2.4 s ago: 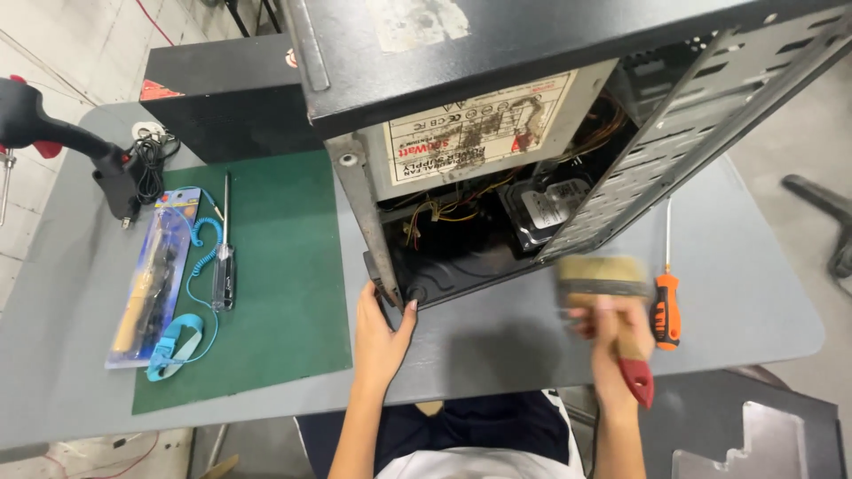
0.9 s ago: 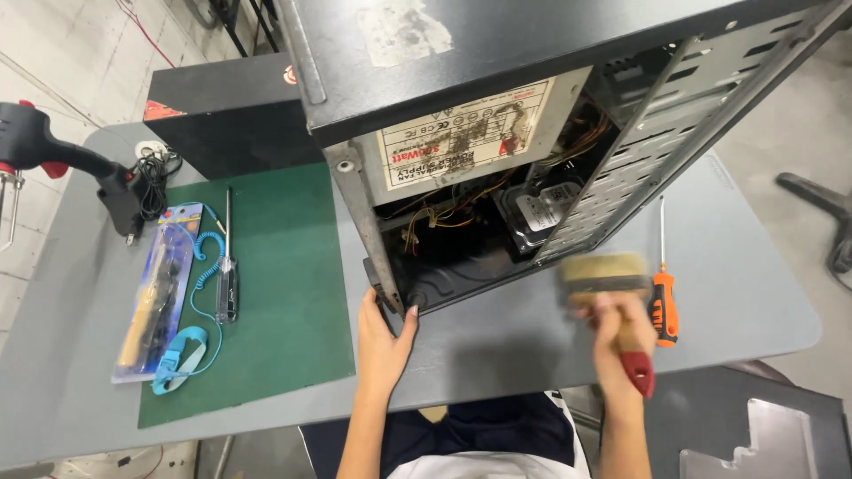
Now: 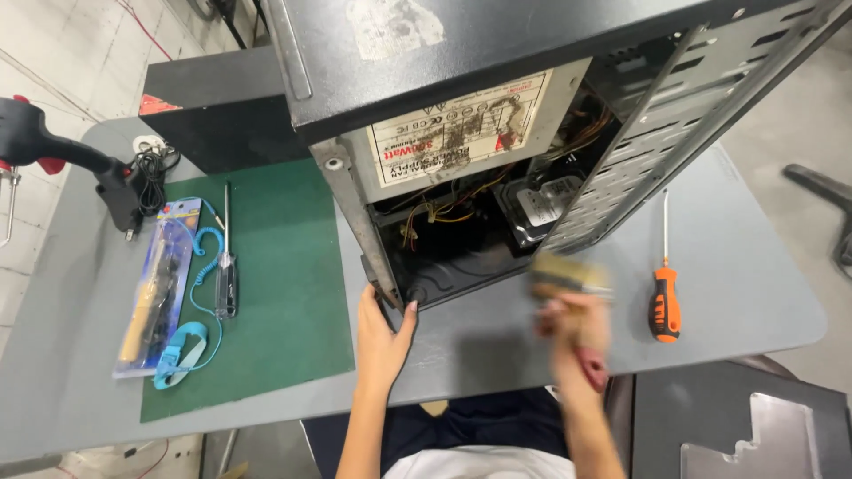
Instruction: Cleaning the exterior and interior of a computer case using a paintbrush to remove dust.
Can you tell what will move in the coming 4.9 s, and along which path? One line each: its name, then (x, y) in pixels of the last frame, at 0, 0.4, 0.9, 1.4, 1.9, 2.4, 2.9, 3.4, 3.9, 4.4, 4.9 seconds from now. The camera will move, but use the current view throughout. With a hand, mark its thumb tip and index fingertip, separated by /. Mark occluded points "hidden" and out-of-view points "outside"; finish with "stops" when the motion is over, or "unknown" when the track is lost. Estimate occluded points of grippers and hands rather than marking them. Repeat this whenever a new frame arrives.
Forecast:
wooden paintbrush with red-tipped handle: (576, 313) (531, 331) (473, 353) (580, 303) (581, 316) (541, 322) (531, 325) (643, 309) (525, 334) (498, 329) (631, 320)
right hand: (558, 303)/(554, 307) (528, 318)/(510, 332) (464, 350)/(463, 365) (583, 299)/(560, 286) (576, 307)/(558, 314) (541, 315)/(523, 325) (533, 319)/(518, 318) (632, 294)/(631, 294) (522, 328)/(507, 324) (500, 324)/(492, 333) (613, 311)/(612, 311)

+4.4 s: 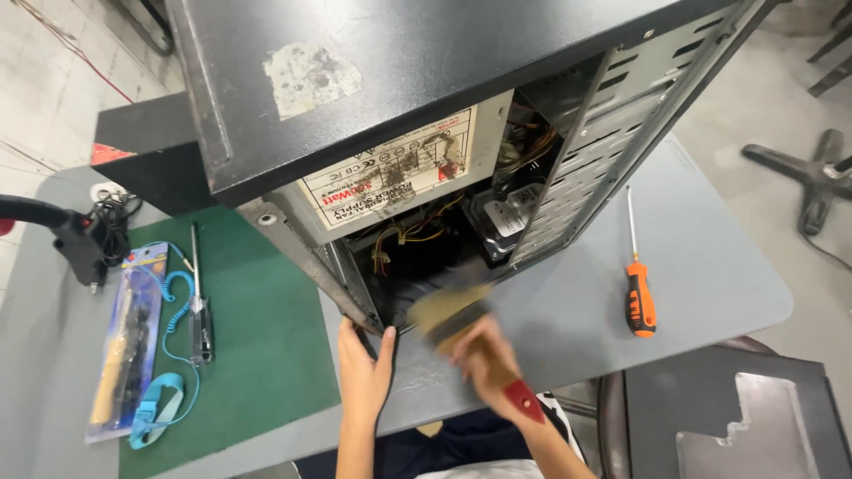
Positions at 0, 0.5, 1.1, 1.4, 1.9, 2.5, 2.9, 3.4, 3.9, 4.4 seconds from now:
wooden paintbrush with red-tipped handle: (477, 346) (604, 321) (618, 325) (483, 344) (620, 328) (532, 333) (484, 358) (540, 330) (557, 321) (464, 375)
right hand: (478, 340)/(472, 350) (586, 314)/(586, 314) (602, 311)/(605, 313) (483, 342)/(482, 345) (608, 313)/(611, 313) (533, 321)/(522, 325) (482, 346)/(478, 356) (526, 319)/(525, 325) (553, 308)/(544, 315) (448, 378)/(446, 378)

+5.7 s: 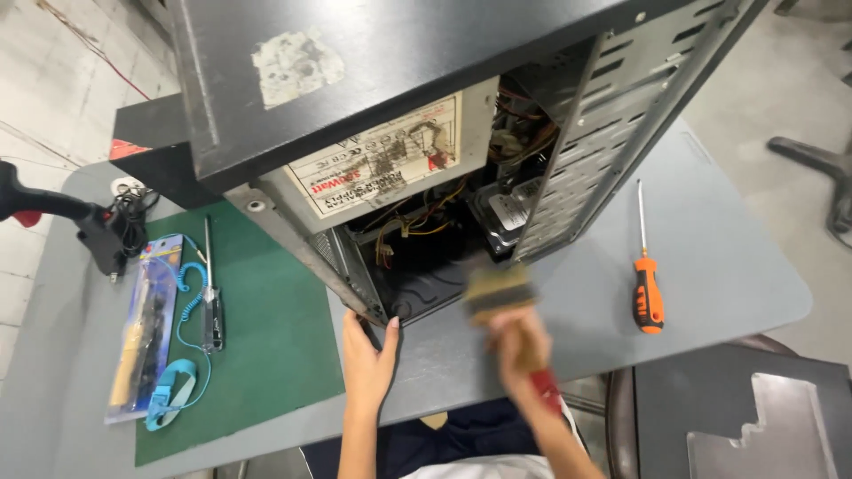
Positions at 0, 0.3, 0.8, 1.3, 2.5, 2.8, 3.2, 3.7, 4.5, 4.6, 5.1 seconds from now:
wooden paintbrush with red-tipped handle: (514, 330) (528, 342) (405, 351) (428, 371) (421, 355) (445, 368) (448, 366) (451, 362) (430, 365) (442, 364) (592, 345)
left hand: (392, 321)/(368, 304) (393, 322)/(366, 302) (395, 329)/(375, 301) (399, 328)/(368, 301) (396, 325)/(378, 308) (397, 332)/(371, 302) (404, 333)/(358, 300) (403, 329)/(364, 299) (398, 330)/(356, 296) (398, 328)/(357, 296) (380, 329)/(316, 292)
right hand: (521, 318)/(500, 324) (520, 342)/(515, 347) (404, 364)/(386, 371) (410, 374)/(396, 354) (418, 371)/(413, 358) (437, 377)/(425, 353) (438, 371)/(429, 356) (445, 382)/(434, 361) (404, 364)/(407, 369) (425, 357)/(418, 358) (580, 311)/(557, 325)

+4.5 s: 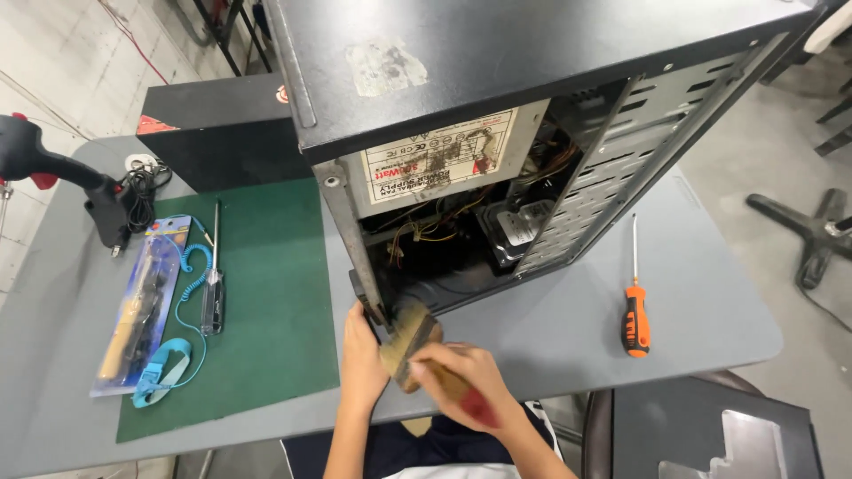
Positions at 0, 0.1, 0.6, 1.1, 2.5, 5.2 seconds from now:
wooden paintbrush with red-tipped handle: (437, 369) (449, 368) (591, 363) (529, 375) (503, 334) (525, 350)
open black computer case: (490, 149) (490, 149) (490, 149) (490, 149) (505, 163) (463, 168)
left hand: (400, 336)/(362, 298) (400, 334)/(362, 299) (388, 331)/(330, 289) (418, 208)/(394, 123) (507, 38)/(543, 29) (382, 41)/(376, 38)
right hand: (413, 365)/(414, 370) (435, 359)/(425, 361) (582, 330)/(559, 341) (530, 321)/(526, 325) (467, 318)/(461, 298) (500, 338)/(491, 334)

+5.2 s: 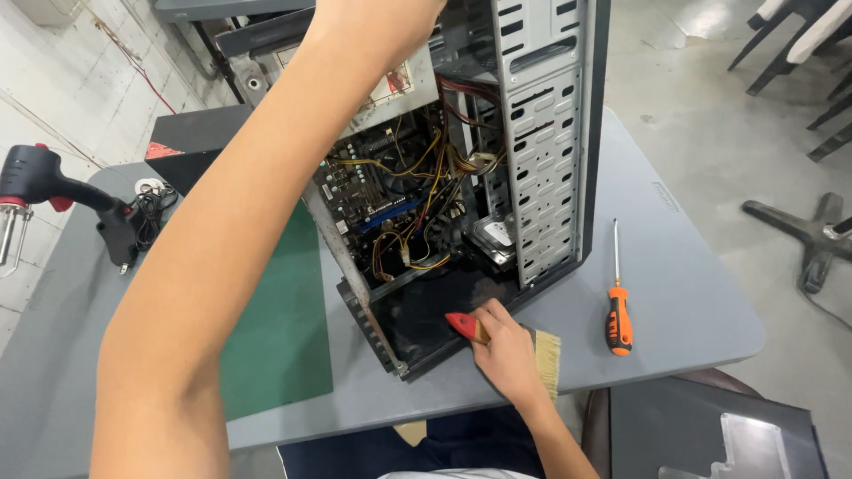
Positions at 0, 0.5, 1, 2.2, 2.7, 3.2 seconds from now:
wooden paintbrush with red-tipped handle: (506, 346) (506, 347) (528, 337) (614, 290) (591, 298) (576, 342)
open black computer case: (433, 173) (418, 181) (405, 191) (472, 213) (465, 231) (421, 236)
right hand: (483, 335)/(473, 331) (487, 341)/(474, 331) (487, 311)/(495, 323) (593, 278)/(603, 288) (569, 282)/(575, 297) (584, 295)/(566, 302)

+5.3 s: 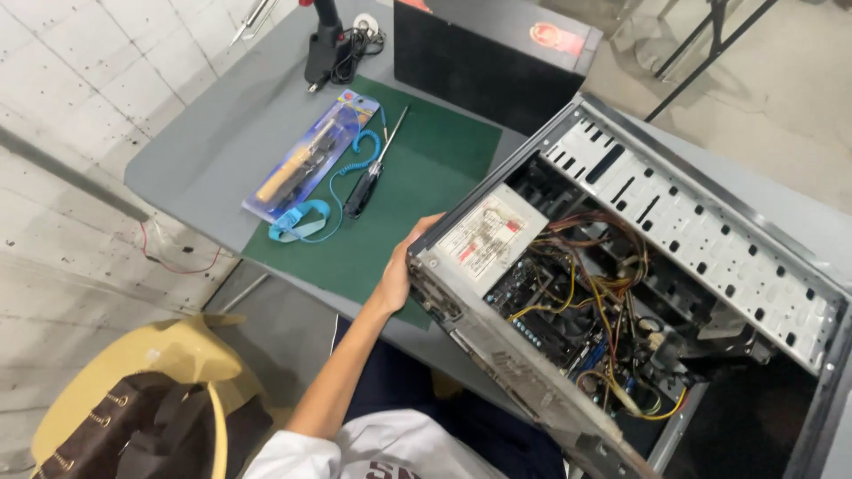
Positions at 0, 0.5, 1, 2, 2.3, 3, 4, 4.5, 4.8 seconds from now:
wooden paintbrush with red-tipped handle: hidden hidden hidden outside outside outside (465, 448) (423, 247) (362, 241)
open black computer case: (632, 299) (699, 346) (661, 351) (689, 366) stops
left hand: (418, 234)/(455, 217) (449, 281)/(487, 261) (408, 263)/(416, 237) (401, 238)/(411, 213) (450, 265)/(481, 215) (467, 308)/(514, 278) (446, 458)/(451, 455) (422, 227)/(435, 231) (397, 240)/(366, 231)

